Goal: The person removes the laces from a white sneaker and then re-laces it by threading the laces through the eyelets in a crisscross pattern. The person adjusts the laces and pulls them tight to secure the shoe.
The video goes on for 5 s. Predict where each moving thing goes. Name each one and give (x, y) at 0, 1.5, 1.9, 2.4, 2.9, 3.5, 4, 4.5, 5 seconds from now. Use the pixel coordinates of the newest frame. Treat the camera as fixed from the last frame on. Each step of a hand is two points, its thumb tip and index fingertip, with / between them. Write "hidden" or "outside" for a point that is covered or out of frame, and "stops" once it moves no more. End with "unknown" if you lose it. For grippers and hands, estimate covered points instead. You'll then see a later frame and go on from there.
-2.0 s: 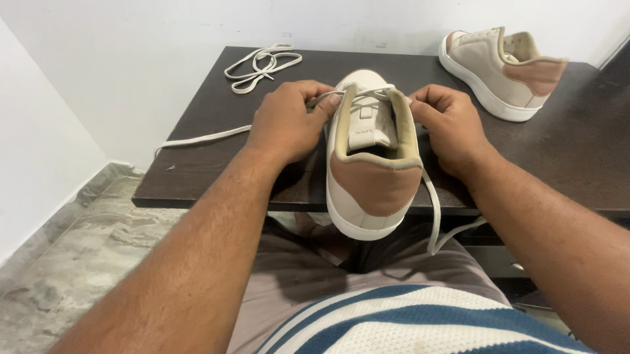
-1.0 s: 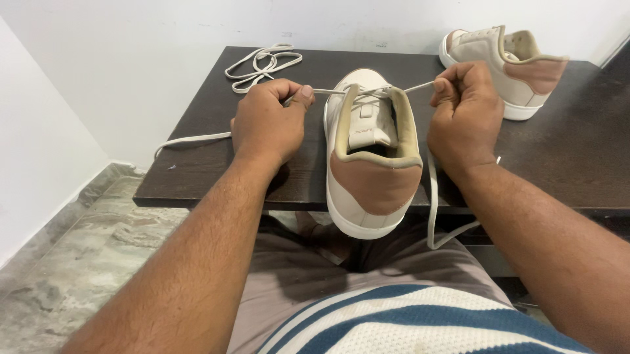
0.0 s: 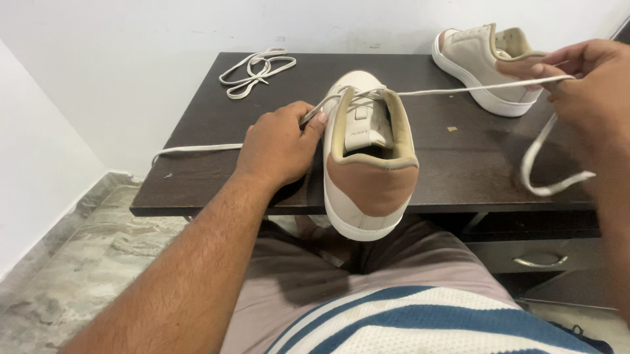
white sneaker with tan heel: (369, 153) (376, 137) (374, 115) (375, 107) (367, 111) (377, 115) (368, 113) (369, 125) (372, 127)
white shoelace: (368, 95) (335, 108) (344, 101) (350, 107) (362, 110) (371, 120) (371, 120) (371, 120) (386, 121)
left hand: (323, 115)/(316, 123) (341, 151)/(329, 138) (362, 175)/(347, 155) (359, 171)/(345, 165) (429, 187)/(420, 182) (348, 80)/(316, 68) (304, 91)/(264, 87) (266, 66)/(267, 105) (293, 78)/(289, 110)
right hand: (533, 79)/(540, 76) (438, 145)/(424, 114) (463, 98)/(454, 90) (411, 125)/(444, 84) (422, 138)/(436, 83) (419, 138)/(437, 92) (435, 113)/(444, 79) (462, 86)/(449, 83) (466, 84)/(458, 79)

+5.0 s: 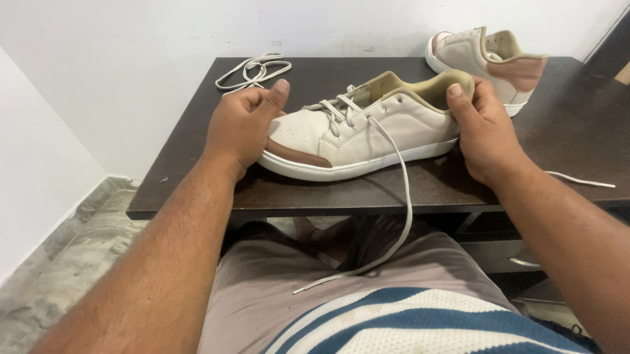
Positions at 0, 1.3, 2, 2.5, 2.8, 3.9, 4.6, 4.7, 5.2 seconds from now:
white sneaker with tan heel: (364, 129) (361, 140) (377, 135) (374, 135) (374, 134) (362, 125) (356, 123) stops
white shoelace: (372, 121) (356, 119) (365, 115) (366, 112) (373, 114) (379, 119) (379, 125) (398, 154) (379, 171)
left hand: (285, 82)/(283, 113) (238, 31)/(316, 42) (249, 83)/(248, 93) (219, 105)/(188, 97) (312, 136)/(289, 110) (326, 145)/(309, 92) (396, 187)/(398, 139) (397, 197)/(400, 115) (380, 187)/(388, 186)
right hand: (456, 86)/(448, 82) (408, 133)/(433, 119) (434, 106)/(450, 106) (420, 132)/(441, 87) (418, 139)/(432, 81) (478, 103)/(469, 134) (468, 133)/(459, 136) (446, 161)/(437, 162) (512, 80)/(496, 101)

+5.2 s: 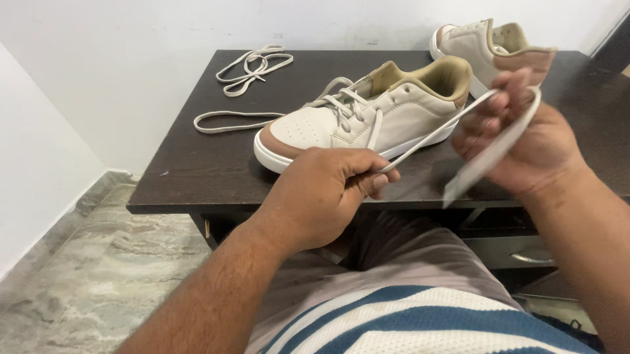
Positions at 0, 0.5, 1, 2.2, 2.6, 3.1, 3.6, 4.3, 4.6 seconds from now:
white sneaker with tan heel: (362, 116) (362, 116) (362, 116) (375, 120) (370, 122) stops
white shoelace: (386, 165) (386, 178) (387, 215) (382, 140) stops
left hand: (386, 182)/(394, 181) (385, 191)/(392, 190) (384, 213)/(387, 193) (354, 81)/(349, 97) (347, 77)/(346, 89) (345, 71)/(345, 87) (345, 72)/(345, 87) (361, 58)/(370, 44) (353, 66)/(364, 66)
right hand: (523, 71)/(506, 93) (562, 77)/(532, 81) (543, 88)/(518, 94) (470, 71)/(462, 79) (386, 55)/(383, 52) (371, 78)/(381, 86) (373, 74)/(381, 83) (362, 75)/(370, 80) (362, 75)/(374, 80)

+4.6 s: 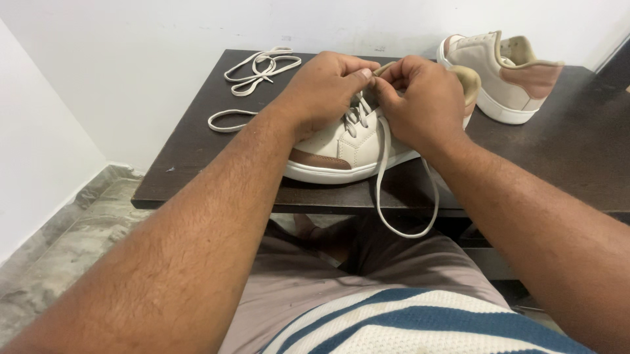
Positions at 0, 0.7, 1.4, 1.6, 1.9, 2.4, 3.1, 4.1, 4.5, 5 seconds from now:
white shoelace: (386, 148) (383, 147) (383, 137) (383, 138) (382, 138) (382, 138) (372, 111) (361, 100) stops
left hand: (366, 73)/(376, 74) (365, 78)/(375, 77) (361, 74)/(372, 75) (360, 78)/(370, 78) (363, 80)/(370, 84) (361, 82)/(368, 95) (265, 52)/(265, 48) (307, 33)/(282, 23) (359, 69)/(358, 83) (319, 38)/(325, 55)
right hand: (374, 82)/(385, 88) (374, 81)/(386, 83) (433, 71)/(445, 83) (430, 80)/(433, 92) (455, 73)/(471, 57) (456, 79)/(443, 78) (456, 77)/(443, 77) (456, 75)/(443, 76) (454, 76)/(441, 77) (457, 76)/(452, 74)

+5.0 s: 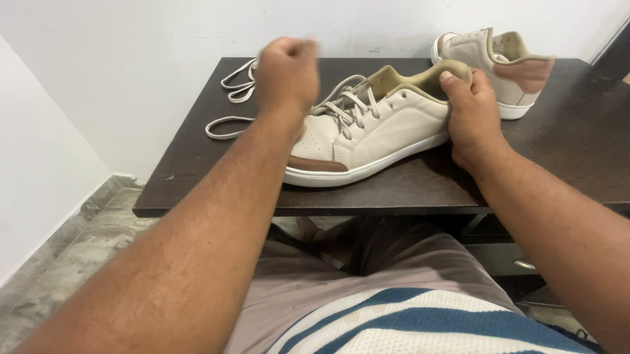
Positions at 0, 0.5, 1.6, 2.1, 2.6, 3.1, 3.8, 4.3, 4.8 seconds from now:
white sneaker with tan heel: (375, 126) (378, 124) (384, 144) (361, 171) (353, 172) (355, 158) stops
white shoelace: (351, 101) (360, 105) (344, 99) (344, 99) (385, 104) (412, 108) (398, 116) (362, 98) (427, 109)
left hand: (310, 42)/(317, 58) (353, 78)/(354, 94) (289, 127)/(276, 110) (325, 123)/(340, 86) (343, 147)/(349, 108) (341, 129)/(348, 97) stops
right hand: (448, 73)/(443, 71) (450, 75)/(443, 73) (502, 84)/(452, 131) (412, 89)/(401, 136) (412, 93)/(405, 98) (550, 95)/(553, 102) (397, 134)/(393, 115) (392, 147)/(391, 135) (557, 70)/(503, 93)

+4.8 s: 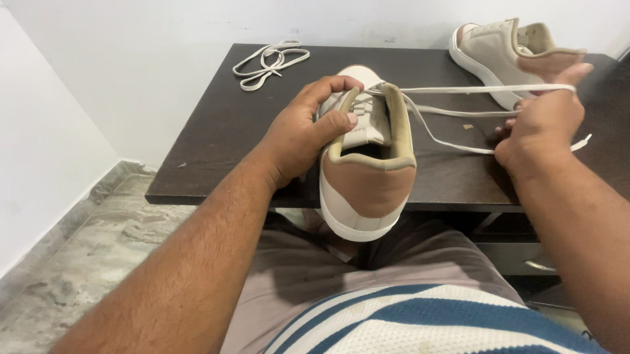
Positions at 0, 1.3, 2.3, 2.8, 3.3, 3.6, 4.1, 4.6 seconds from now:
white sneaker with tan heel: (366, 153) (352, 78) (352, 78) (352, 78) (352, 78) (351, 132) (357, 134) (336, 133)
white shoelace: (443, 103) (426, 121) (447, 130) (449, 138) (407, 147) (406, 146) (408, 147) (417, 152)
left hand: (353, 121)/(360, 88) (417, 91)/(400, 68) (456, 172)/(403, 177) (455, 180)/(401, 179) (453, 97)/(427, 83) (353, 66)/(321, 56) (329, 66)/(334, 107) (315, 65)/(323, 91)
right hand: (588, 65)/(526, 88) (413, 128)/(431, 60) (491, 108)/(497, 74) (514, 93)/(511, 82) (496, 86)/(488, 82) (493, 76)/(475, 90) (444, 96)/(434, 116) (481, 77)/(465, 92)

